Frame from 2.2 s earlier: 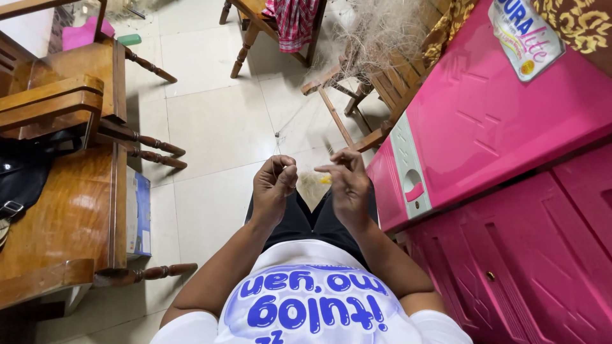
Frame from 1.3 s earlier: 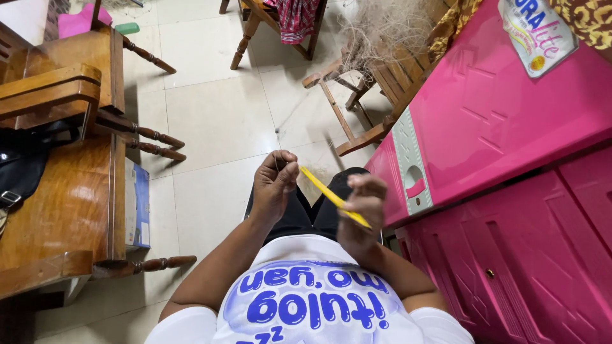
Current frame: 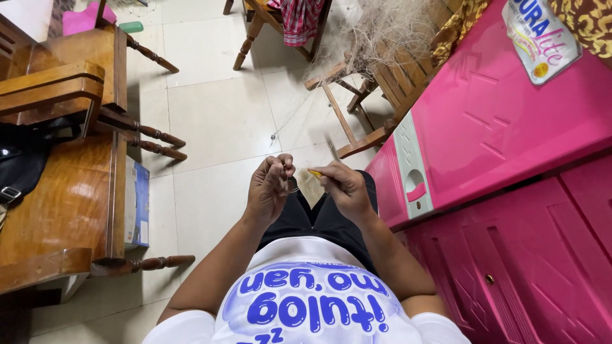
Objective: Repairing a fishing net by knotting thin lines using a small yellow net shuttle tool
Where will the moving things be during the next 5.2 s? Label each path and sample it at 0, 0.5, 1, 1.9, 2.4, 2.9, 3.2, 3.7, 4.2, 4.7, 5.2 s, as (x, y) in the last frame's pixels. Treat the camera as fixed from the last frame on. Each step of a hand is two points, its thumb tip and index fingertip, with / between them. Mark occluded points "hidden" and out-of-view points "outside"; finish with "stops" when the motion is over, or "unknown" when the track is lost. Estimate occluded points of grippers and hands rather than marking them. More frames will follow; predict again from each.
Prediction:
yellow net shuttle: (318, 174) (306, 174) (299, 186) (384, 213) (376, 226) (373, 235) (335, 251) (328, 184) (402, 169) (337, 163) (335, 168)
thin fishing net line: (281, 157) (282, 161) (291, 167) (284, 157) (280, 154) (289, 160) (286, 161) (288, 157) (281, 156) (288, 163) (289, 168)
left hand: (277, 164)/(281, 169) (250, 165)/(282, 168) (258, 162)/(294, 169) (290, 166)/(293, 159) (289, 163)/(291, 164) (297, 170)/(296, 186) (317, 189)/(301, 184) (312, 176)/(295, 178) (305, 173)/(290, 174) (315, 183)/(297, 185) (315, 191)/(297, 192)
right hand: (320, 177)/(312, 168) (306, 172)/(302, 169) (302, 183)/(301, 177) (365, 195)/(359, 192) (352, 205)/(347, 203) (342, 222)/(335, 215) (310, 257)/(293, 232) (337, 180)/(337, 171) (423, 175)/(422, 178) (329, 161)/(328, 157) (326, 167)/(342, 162)

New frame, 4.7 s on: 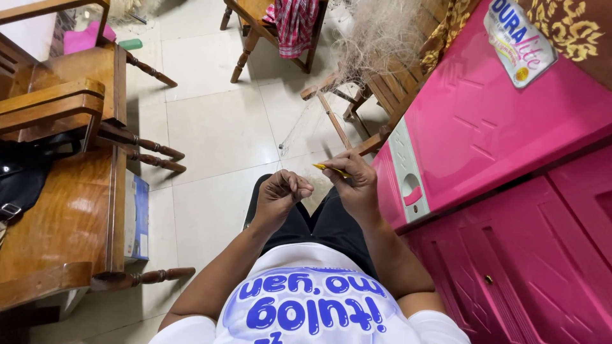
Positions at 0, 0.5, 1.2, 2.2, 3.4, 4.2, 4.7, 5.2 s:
yellow net shuttle: (331, 169) (329, 175) (314, 190) (331, 236) (344, 218) (374, 204) (352, 255) (339, 182)
thin fishing net line: (284, 171) (284, 176) (291, 180) (283, 172) (273, 169) (259, 160) (275, 166) (273, 165)
left hand: (310, 190)/(293, 192) (311, 198)/(293, 199) (316, 200)/(300, 200) (310, 200)/(297, 189) (287, 178)/(277, 178) (269, 167)/(258, 170) (306, 192)/(286, 193) (289, 175)/(284, 174)
right hand: (323, 168)/(322, 164) (321, 174)/(337, 169) (312, 191)/(322, 183) (310, 242)/(295, 238) (348, 232)/(353, 225) (357, 199)/(352, 196) (322, 257)/(319, 257) (318, 179)/(312, 167)

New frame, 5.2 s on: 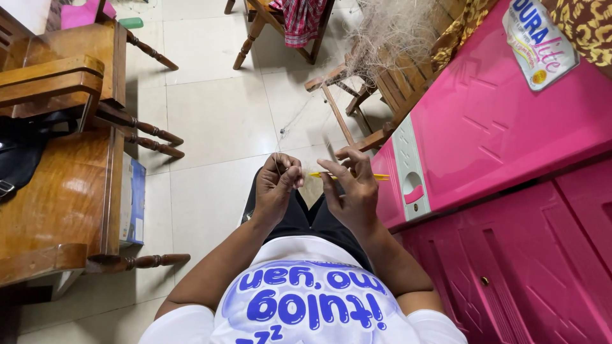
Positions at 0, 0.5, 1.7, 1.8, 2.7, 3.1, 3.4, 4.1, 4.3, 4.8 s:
yellow net shuttle: (348, 176) (338, 171) (402, 214) (398, 207) (338, 211) (330, 198) (317, 173) (305, 183) (303, 185) (423, 221)
thin fishing net line: (279, 156) (286, 158) (279, 157) (278, 157) (285, 165) (286, 164) (289, 164) (294, 167) (288, 165) (250, 142)
left hand: (296, 166)/(290, 165) (299, 168)/(294, 167) (295, 166)/(289, 162) (294, 166)/(288, 162) (300, 177)/(292, 176) (308, 180)/(293, 179) (302, 174)/(290, 172) (303, 177)/(294, 172) (297, 176)/(287, 173) (255, 147)/(248, 148)
right hand: (326, 172)/(321, 159) (319, 169)/(322, 161) (401, 217)/(402, 209) (402, 211)/(397, 204) (324, 204)/(320, 204) (327, 201)/(304, 185) (314, 178)/(313, 165) (311, 181)/(312, 175) (304, 187)/(300, 185) (424, 225)/(422, 218)

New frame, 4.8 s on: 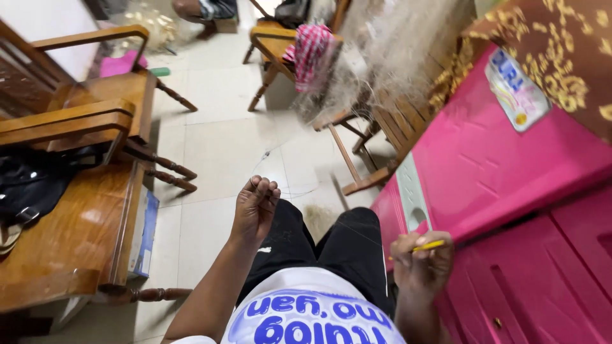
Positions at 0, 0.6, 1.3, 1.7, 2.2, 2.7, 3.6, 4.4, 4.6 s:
yellow net shuttle: (421, 248) (332, 173) (394, 197) (410, 212) (406, 213) (406, 214) (399, 217) (342, 221) (349, 213)
thin fishing net line: (260, 179) (260, 180) (273, 164) (288, 166) (288, 168) (291, 168) (287, 171) (327, 195) (332, 197)
left hand: (265, 183)/(258, 184) (255, 186)/(252, 182) (265, 164)/(261, 166) (277, 165)/(272, 164) (278, 166)/(273, 165) (280, 167)/(275, 166) (282, 170)/(276, 169) (333, 197)/(325, 195) (337, 198)/(331, 195)
right hand: (422, 252)/(420, 246) (350, 147)/(314, 153) (408, 178)/(408, 178) (428, 191)/(429, 190) (426, 194)/(426, 196) (429, 196)/(427, 198) (434, 190)/(430, 190) (335, 206)/(332, 190) (336, 194)/(336, 188)

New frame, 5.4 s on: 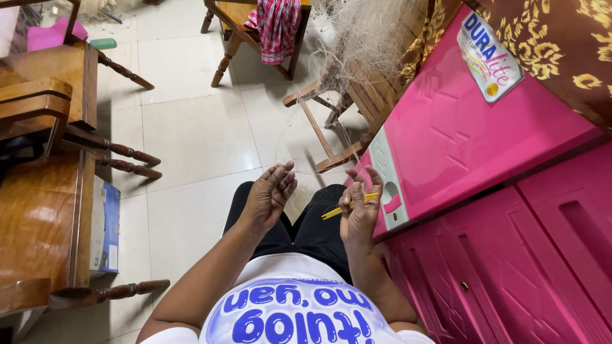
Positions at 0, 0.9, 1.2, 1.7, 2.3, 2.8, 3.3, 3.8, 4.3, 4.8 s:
yellow net shuttle: (350, 206) (323, 200) (320, 202) (318, 204) (315, 207) stops
thin fishing net line: (285, 167) (282, 181) (283, 181) (283, 182) (280, 184) (282, 185) (289, 186) (282, 186) (274, 184) (279, 183)
left hand: (282, 169)/(283, 164) (282, 178)/(281, 181) (281, 178)/(280, 183) (277, 178)/(280, 183) (273, 176)/(275, 178) (294, 193)/(292, 178) (283, 189)/(285, 190) (281, 188)/(284, 185) (277, 187)/(279, 175) (290, 191)/(292, 179)
right hand: (357, 181)/(367, 170) (314, 176)/(315, 176) (310, 178)/(311, 179) (307, 182)/(310, 182) (307, 183)/(307, 184) (305, 186)/(308, 187) (303, 187)/(303, 188) (306, 185)/(307, 185) stops

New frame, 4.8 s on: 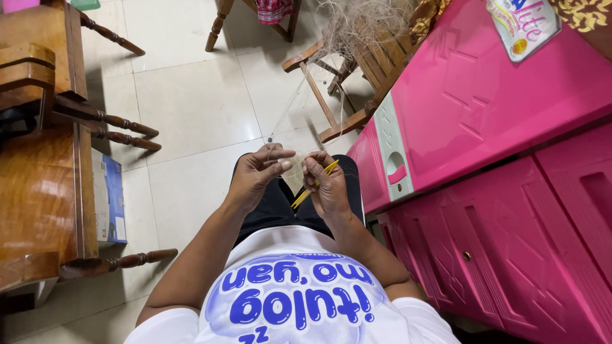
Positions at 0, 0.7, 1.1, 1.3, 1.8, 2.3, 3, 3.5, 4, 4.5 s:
yellow net shuttle: (315, 184) (322, 180) (327, 179) (327, 179) (321, 184) (319, 184) (316, 187) (315, 189) (344, 192) (339, 208)
thin fishing net line: (277, 156) (274, 156) (270, 158) (272, 160) (272, 157) (294, 155) (293, 157) (293, 158) (285, 150) (275, 147)
left hand: (289, 164)/(291, 151) (274, 161)/(276, 160) (263, 158)/(266, 159) (260, 159)/(263, 163) (270, 159)/(264, 160) (294, 160)/(295, 158) (290, 155)/(294, 145) (283, 154)/(283, 160) (280, 149)/(278, 154) (274, 140)/(272, 138)
right hand: (307, 159)/(308, 157) (320, 152)/(316, 151) (328, 150)/(325, 151) (327, 150)/(324, 150) (316, 157)/(314, 158) (313, 157)/(310, 156) (306, 161)/(303, 160) (303, 163)/(301, 161) (322, 178)/(337, 167) (317, 200)/(316, 197)

